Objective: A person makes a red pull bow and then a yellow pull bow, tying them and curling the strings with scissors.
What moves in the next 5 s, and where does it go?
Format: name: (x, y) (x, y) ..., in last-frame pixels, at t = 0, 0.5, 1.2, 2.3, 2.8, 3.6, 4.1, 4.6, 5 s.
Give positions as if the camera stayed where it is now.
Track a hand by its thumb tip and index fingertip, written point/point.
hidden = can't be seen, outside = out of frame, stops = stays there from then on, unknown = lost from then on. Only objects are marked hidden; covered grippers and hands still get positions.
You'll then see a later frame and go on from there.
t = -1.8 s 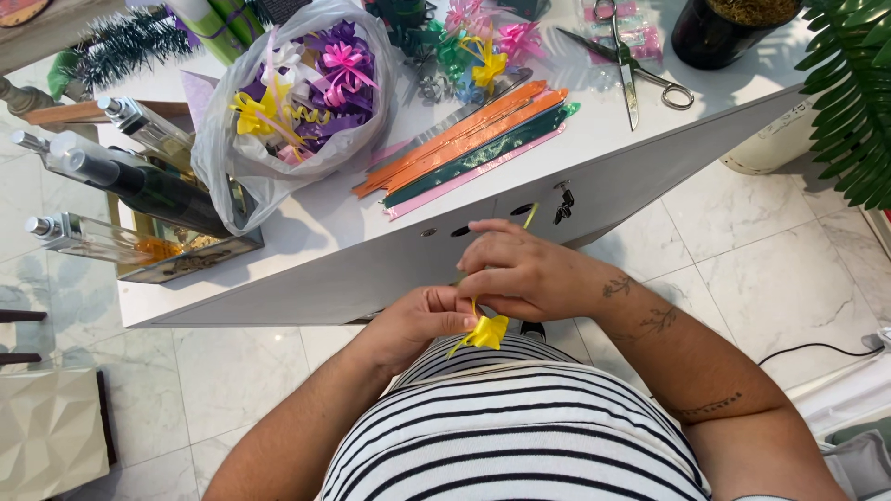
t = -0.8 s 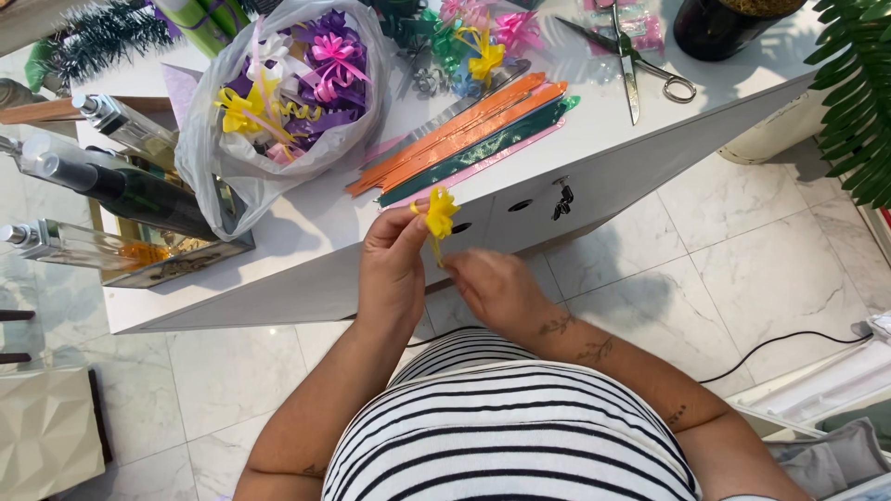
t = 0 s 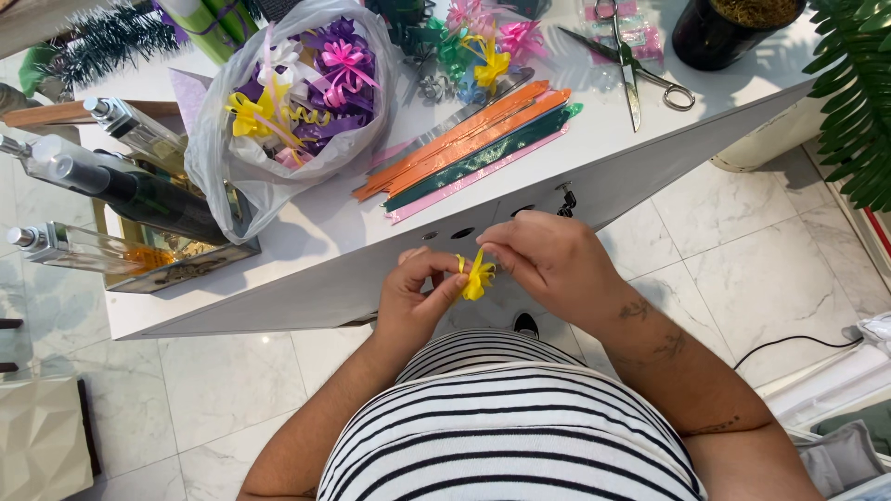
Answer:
yellow pull bow: (476, 277) (471, 284) (487, 319) (462, 298) (464, 292) (469, 285) (471, 280) (478, 277) (484, 286)
left hand: (469, 275)/(469, 271) (458, 279)/(466, 258) (484, 313)/(487, 300) (434, 291)/(438, 251) (463, 299)/(437, 222) (450, 272)/(453, 261) (468, 272)/(464, 262) (477, 275)/(475, 268) (480, 281)/(476, 280)
right hand: (489, 246)/(477, 244) (477, 249)/(469, 252) (490, 300)/(489, 302) (462, 290)/(489, 301) (463, 275)/(467, 286) (476, 266)/(471, 273) (479, 259)/(470, 261) (485, 256)/(476, 254) (492, 254)/(484, 256)

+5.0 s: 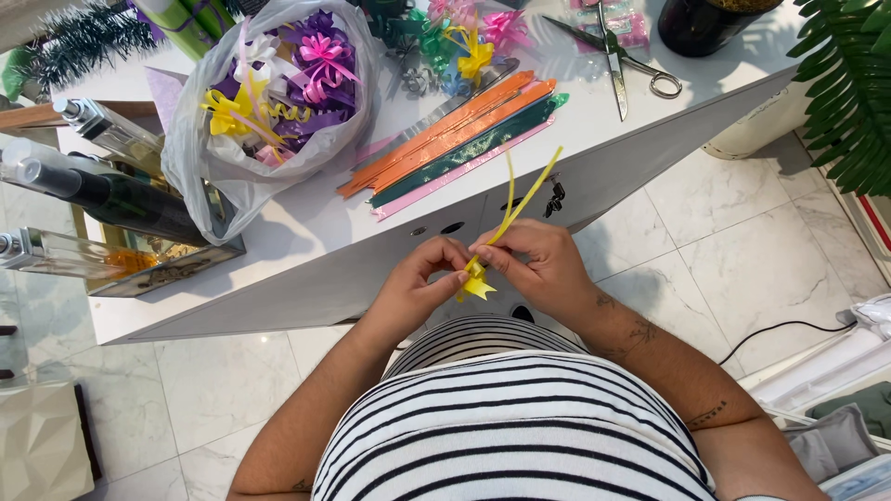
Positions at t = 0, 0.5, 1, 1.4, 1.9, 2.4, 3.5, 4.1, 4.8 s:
yellow pull bow: (473, 280) (476, 279) (487, 278) (502, 279) (505, 284) (508, 276) (494, 265) (501, 255) (498, 249)
left hand: (470, 276)/(466, 274) (469, 275)/(462, 274) (478, 272)/(471, 271) (494, 274)/(493, 268) (504, 278)/(495, 276) (512, 293)/(502, 271) (476, 236)/(471, 249) (470, 226)/(473, 239) (489, 261)/(485, 223)
right hand: (480, 247)/(472, 250) (490, 248)/(479, 257) (502, 236)/(500, 248) (501, 241)/(501, 252) (527, 238)/(518, 252) (504, 239)/(504, 251) (519, 273)/(519, 256) (529, 269)/(538, 263) (539, 240)/(541, 226)

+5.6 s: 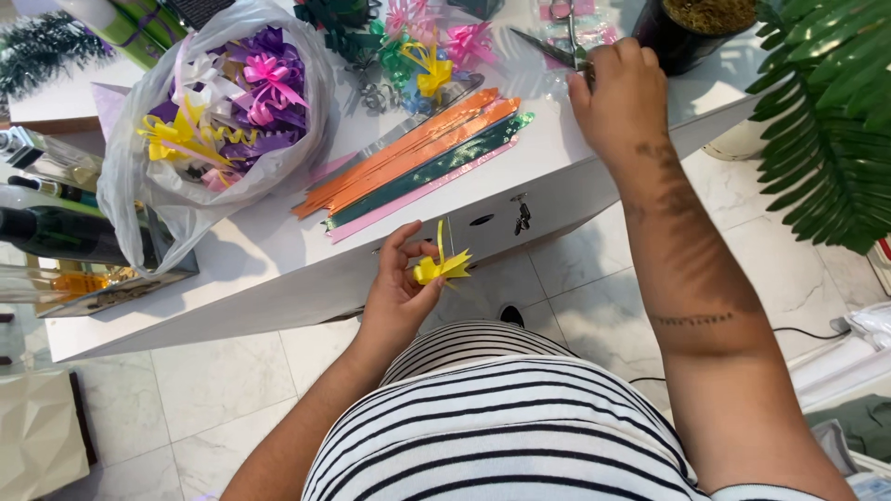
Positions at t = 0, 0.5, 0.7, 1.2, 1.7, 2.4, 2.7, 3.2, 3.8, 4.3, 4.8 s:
yellow pull bow: (437, 269) (429, 267) (434, 265) (440, 266) (444, 263) (582, 196) (550, 207) (588, 180) (568, 180) (577, 194) (515, 245)
metal scissors: (579, 58) (584, 57) (597, 59) (583, 126) (559, 170) (718, 124) (736, 150) (752, 169) (718, 242) (691, 220) (598, 248)
clear plastic packet with pink label: (571, 52) (571, 52) (571, 52) (571, 52) (571, 52) (595, 122) (611, 104) (611, 104) (597, 87) (602, 76) (602, 76)
left hand: (443, 282)/(421, 226) (431, 274)/(405, 224) (427, 265)/(406, 220) (435, 274)/(413, 224) (441, 271)/(425, 227) (581, 202)/(578, 121) (539, 215)/(567, 145) (559, 182)/(645, 98) (554, 185)/(587, 117) (566, 201)/(578, 138) (508, 254)/(505, 196)
right hand: (573, 77)/(593, 59) (572, 74)/(602, 64) (593, 83)/(613, 53) (581, 133)/(572, 127) (553, 178)/(560, 168) (691, 137)/(689, 124) (694, 161)/(687, 154) (692, 179)/(682, 172) (686, 258)/(660, 259) (643, 236)/(640, 236) (547, 261)/(571, 248)

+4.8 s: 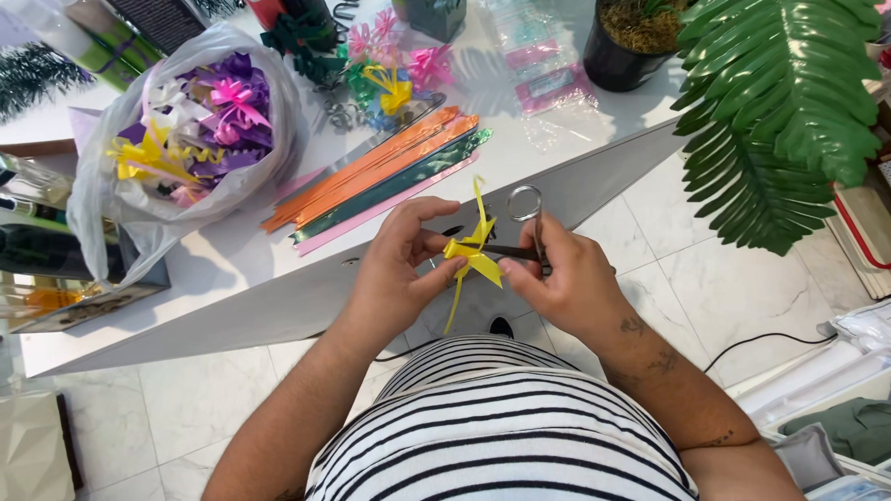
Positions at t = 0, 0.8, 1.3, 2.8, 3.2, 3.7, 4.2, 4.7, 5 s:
yellow pull bow: (471, 253) (402, 327) (335, 330) (321, 309) (323, 313) (323, 313) (330, 320) (356, 308) (341, 298)
metal scissors: (536, 253) (434, 319) (421, 340) (386, 326) (385, 331) (378, 330) (367, 327) (392, 314) (404, 326)
left hand: (464, 262)/(458, 207) (392, 336)/(395, 321) (324, 335)/(318, 333) (320, 322)/(333, 297) (319, 323)/(332, 298) (331, 323)/(334, 307) (333, 333)/(339, 320) (353, 317)/(343, 313) (339, 301)/(328, 302)
right hand: (502, 268)/(526, 256) (396, 335)/(431, 324) (409, 347)/(423, 352) (346, 335)/(370, 319) (354, 338)/(378, 326) (336, 346)/(358, 322) (338, 338)/(374, 313) (364, 331)/(375, 314) (387, 347)/(390, 335)

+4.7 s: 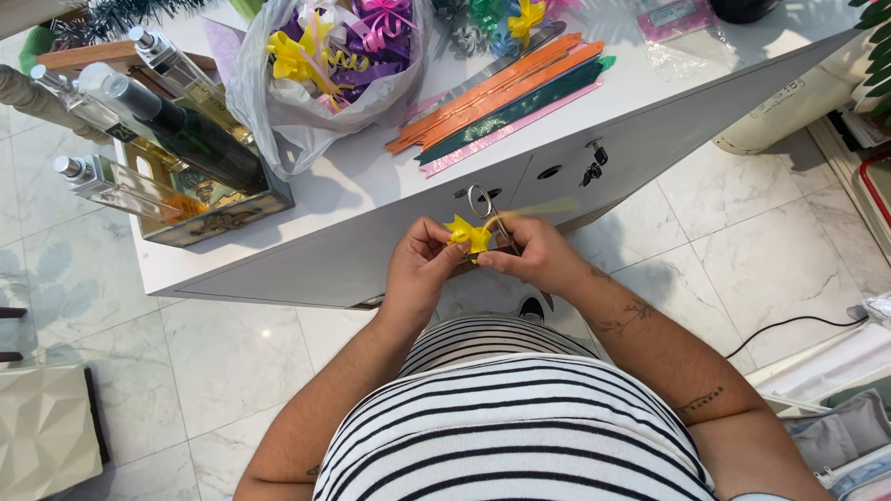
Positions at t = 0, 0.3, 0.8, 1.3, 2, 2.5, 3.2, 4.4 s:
yellow pull bow: (469, 237) (450, 229) (412, 237) (465, 243) (421, 237) (428, 245) (467, 209) (476, 47)
metal scissors: (505, 242) (518, 254) (674, 233) (510, 236) (570, 195) (496, 222) (562, 183) (639, 103)
left hand: (468, 244)/(455, 241) (443, 234)/(431, 236) (405, 242)/(393, 241) (459, 253)/(444, 241) (414, 246)/(405, 219) (412, 247)/(411, 230) (446, 210)/(465, 216) outside
right hand: (480, 257)/(485, 245) (504, 273)/(499, 266) (714, 260)/(635, 242) (480, 262)/(482, 225) (539, 207)/(550, 190) (470, 240)/(474, 216) (541, 195)/(539, 177) (661, 88)/(609, 78)

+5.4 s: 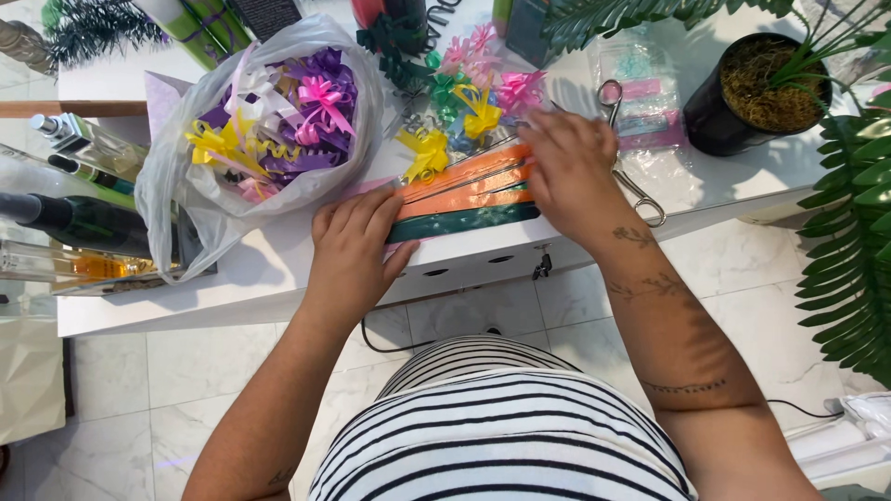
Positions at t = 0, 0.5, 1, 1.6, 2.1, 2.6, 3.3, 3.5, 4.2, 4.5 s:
yellow pull bow: (425, 152) (425, 152) (427, 116) (415, 131) stops
silver pull bow strip: (462, 157) (462, 157) (461, 175) (467, 204) (437, 260) (389, 303) (356, 385) (359, 386) (351, 389) (349, 383)
left hand: (414, 241)/(398, 198) (398, 252)/(384, 214) (442, 175)/(429, 132) (407, 231)/(413, 221) (339, 300)/(349, 290) (357, 367)/(341, 360) (354, 392)/(364, 386) (359, 396)/(361, 386) (356, 390)/(366, 383) (353, 393)/(358, 381)
right hand: (534, 167)/(520, 133) (498, 167)/(495, 154) (491, 168)/(497, 166) (518, 189)/(521, 177) (522, 221)/(524, 220) (362, 401)/(356, 357) (377, 387)/(358, 375) (362, 401)/(355, 383) (355, 402)/(344, 389) (352, 392)/(345, 378)

